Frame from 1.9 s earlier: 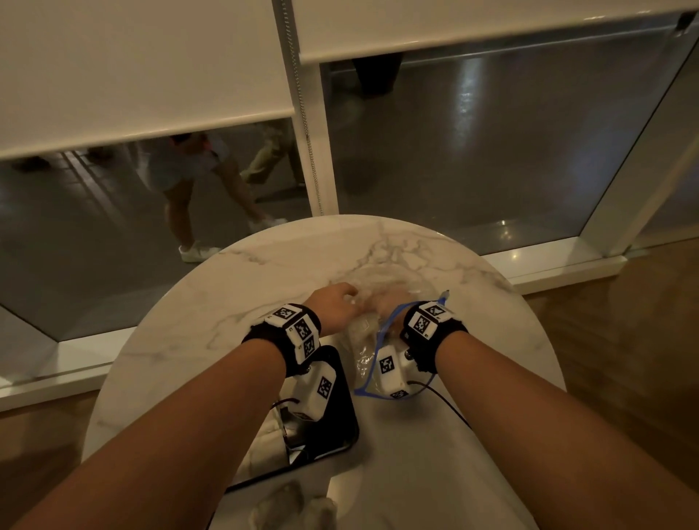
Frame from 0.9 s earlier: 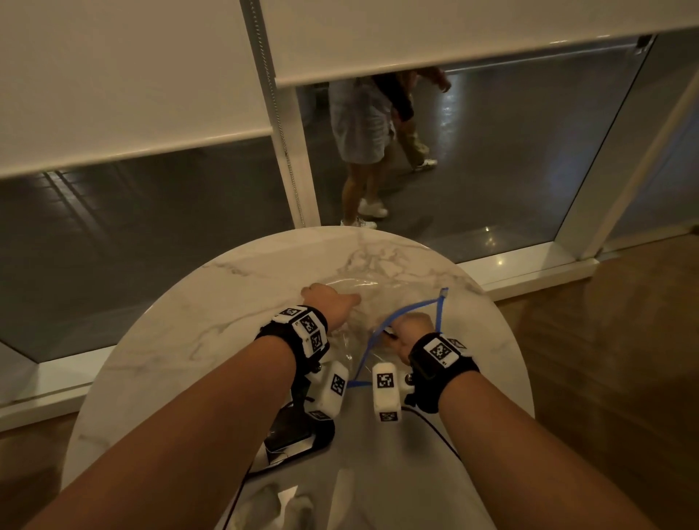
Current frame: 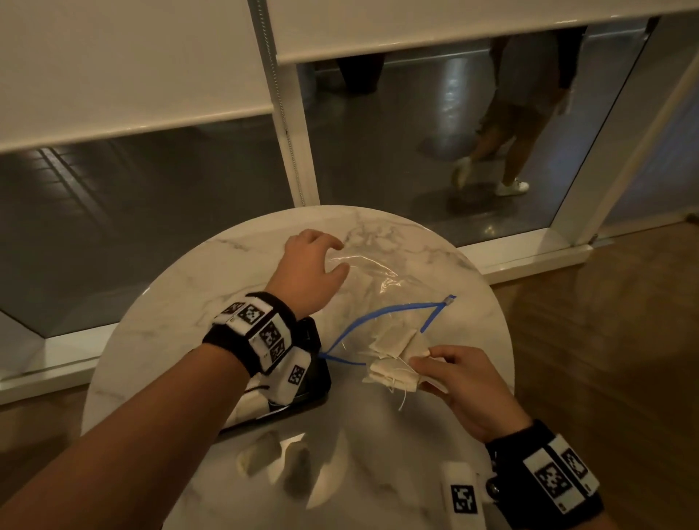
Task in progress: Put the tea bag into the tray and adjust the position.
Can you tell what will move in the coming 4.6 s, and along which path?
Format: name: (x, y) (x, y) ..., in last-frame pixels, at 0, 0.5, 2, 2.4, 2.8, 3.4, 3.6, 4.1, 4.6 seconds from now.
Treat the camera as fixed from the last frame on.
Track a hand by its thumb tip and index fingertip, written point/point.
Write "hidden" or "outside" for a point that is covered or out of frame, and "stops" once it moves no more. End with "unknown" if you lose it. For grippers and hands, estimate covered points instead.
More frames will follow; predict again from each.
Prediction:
bunch of white tea bags: (398, 358) (348, 392) (350, 446) stops
white tea bag: hidden hidden (322, 389) (268, 385) (270, 357) (273, 357) (272, 359) stops
left hand: (346, 262)/(342, 244) (340, 398)/(345, 395) (302, 383)/(305, 379) (258, 380)/(263, 384) (246, 398)/(247, 396) stops
right hand: (411, 363)/(409, 367) (360, 396)/(358, 396) (330, 378)/(322, 376) (280, 374)/(277, 372) (283, 340)/(274, 338) (278, 339)/(275, 343) (274, 347)/(274, 346) (282, 339)/(282, 333) (273, 379)/(291, 351)

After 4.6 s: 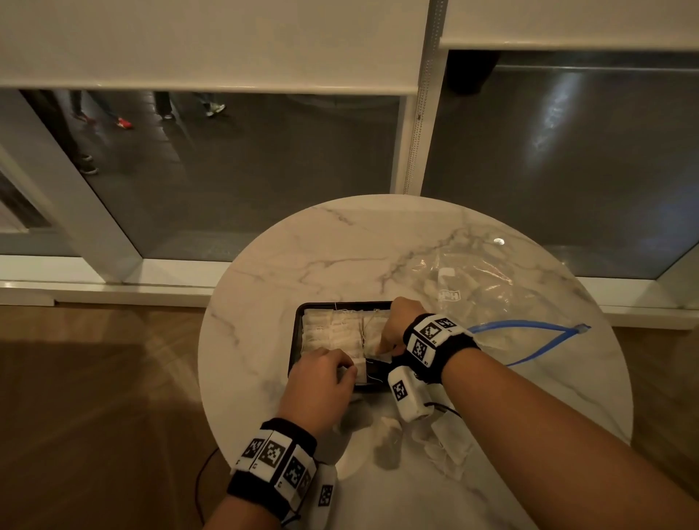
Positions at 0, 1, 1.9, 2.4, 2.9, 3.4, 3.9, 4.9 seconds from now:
white tea bag: hidden hidden (449, 424) (451, 405) (424, 374) (374, 353) (367, 358) (365, 356)
left hand: (353, 360)/(355, 360) (353, 361)/(354, 360) (446, 431)/(428, 438) (439, 392)/(438, 399) (374, 380)/(369, 373) (337, 391)/(342, 385) stops
right hand: (372, 351)/(390, 331) (393, 305)/(400, 303) (447, 440)/(471, 437) (452, 400)/(454, 396) (429, 363)/(427, 356) (381, 346)/(379, 335) (374, 358)/(370, 349) (368, 340)/(366, 328)

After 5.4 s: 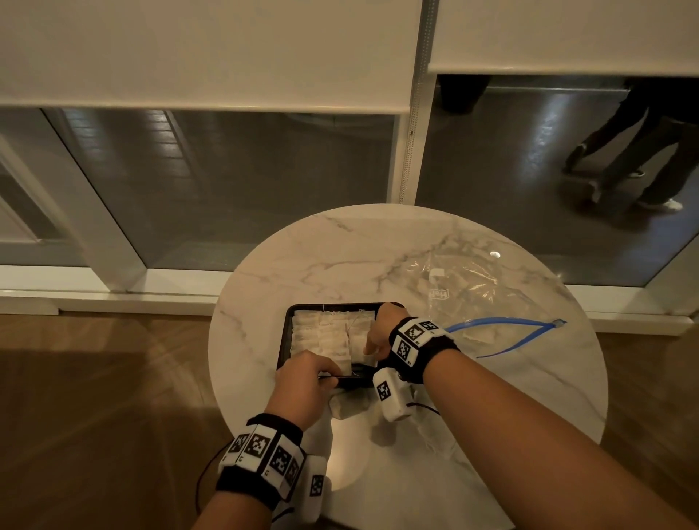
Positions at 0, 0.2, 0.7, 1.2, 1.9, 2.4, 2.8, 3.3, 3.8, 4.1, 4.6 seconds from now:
white tea bag: hidden hidden hidden hidden hidden (430, 408) (427, 397) (435, 388) (415, 366) (408, 369) (400, 345)
left hand: (334, 376)/(344, 372) (335, 379)/(344, 373) (335, 378)/(342, 371) (344, 366)/(344, 352) (422, 422)/(402, 420) (428, 424)/(418, 420) (419, 401)/(420, 398) (391, 387)/(394, 388) (393, 353)/(399, 358) (387, 353)/(392, 360) (351, 346)/(357, 349)
right hand: (358, 349)/(378, 335) (359, 348)/(380, 333) (366, 339)/(377, 332) (401, 325)/(400, 322) (451, 428)/(464, 420) (440, 433)/(448, 428) (430, 403)/(431, 381) (443, 380)/(441, 387) (426, 371)/(428, 366) (415, 355)/(412, 354) (408, 333)/(405, 333)

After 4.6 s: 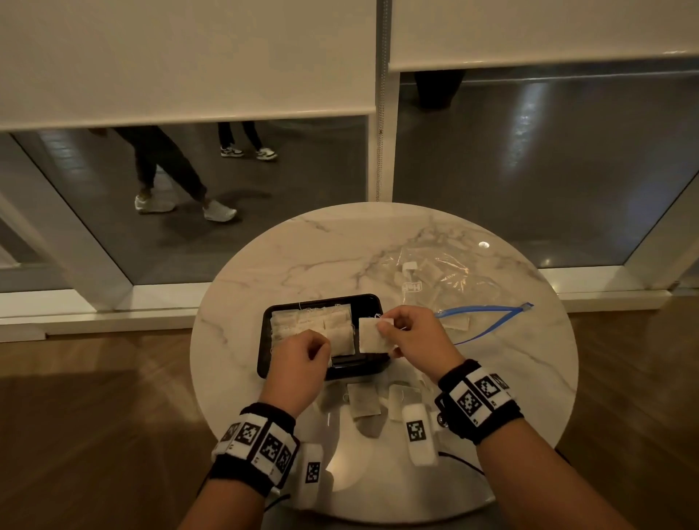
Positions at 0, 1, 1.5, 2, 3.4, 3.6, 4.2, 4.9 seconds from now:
white tea bag: (374, 335) (343, 341) (339, 343) (342, 349) (342, 349) (342, 349) (342, 349) hidden
white tea bag: (364, 399) (364, 399) (364, 399) (364, 399) (375, 397) (369, 405) (354, 406) (367, 370)
left hand: (326, 341)/(332, 343) (350, 360)/(347, 371) (349, 361)/(346, 378) (350, 362)/(348, 367) (365, 397)/(365, 390) (363, 405)/(365, 391) (358, 424)/(347, 396) (349, 356)/(360, 356)
right hand: (380, 324)/(378, 324) (349, 334)/(346, 336) (350, 333)/(346, 331) (370, 312)/(372, 308) (387, 403)/(381, 384) (370, 417)/(362, 401) (367, 408)/(366, 401) (375, 369)/(372, 361)

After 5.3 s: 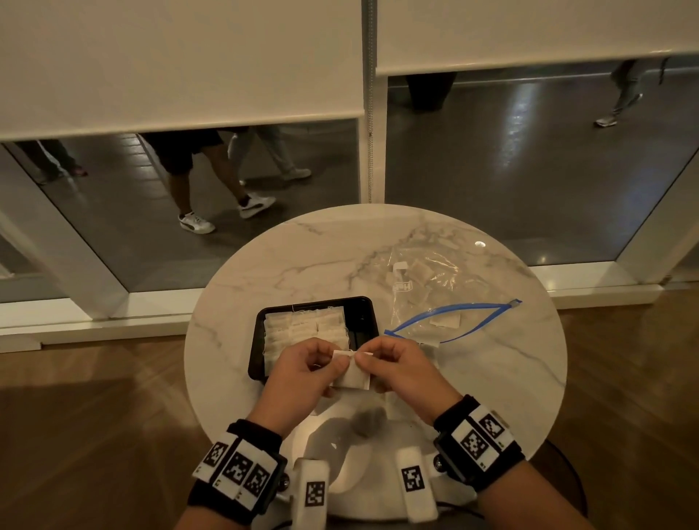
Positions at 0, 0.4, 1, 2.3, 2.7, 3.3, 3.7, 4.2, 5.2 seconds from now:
white tea bag: (352, 370) (345, 358) (332, 352) (331, 352) (330, 353) (328, 352) (329, 353) (328, 352) (332, 358)
left hand: (343, 358)/(342, 358) (329, 349)/(333, 354) (323, 368)/(324, 377) (322, 368)/(324, 377) (323, 371)/(324, 375) (322, 369)/(323, 380) (322, 368)/(318, 387) (323, 368)/(322, 382) (379, 392)/(378, 387)
right hand: (357, 356)/(354, 356) (346, 342)/(344, 345) (343, 341)/(336, 341) (345, 340)/(335, 321) (347, 347)/(338, 334) (343, 348)/(335, 324) (341, 347)/(336, 324) (339, 346)/(336, 322) (400, 388)/(404, 373)

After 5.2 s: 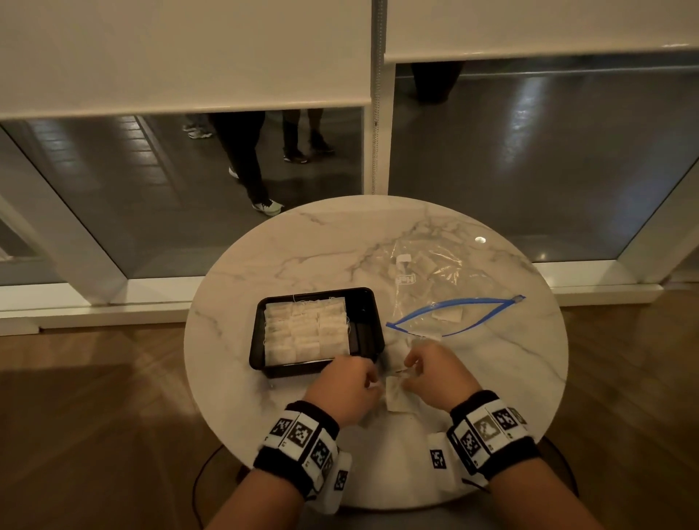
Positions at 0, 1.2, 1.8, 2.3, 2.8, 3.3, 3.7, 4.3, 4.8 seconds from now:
white tea bag: (401, 393) (379, 348) (374, 352) (372, 340) (337, 322) (343, 309) (331, 290) (351, 322) (329, 337)
left hand: (380, 383)/(379, 378) (356, 337)/(365, 354) (334, 339)/(336, 344) (320, 353)/(320, 347) (333, 326)/(339, 335) (334, 312)/(343, 318) (322, 293)/(330, 289) (334, 321)/(340, 323) (302, 356)/(305, 359)
right hand: (401, 380)/(405, 365) (377, 350)/(378, 340) (376, 337)/(374, 339) (374, 329)/(373, 331) (347, 310)/(345, 303) (328, 355)/(325, 339) (348, 359)/(342, 356) (352, 316)/(348, 320) (336, 332)/(333, 328)

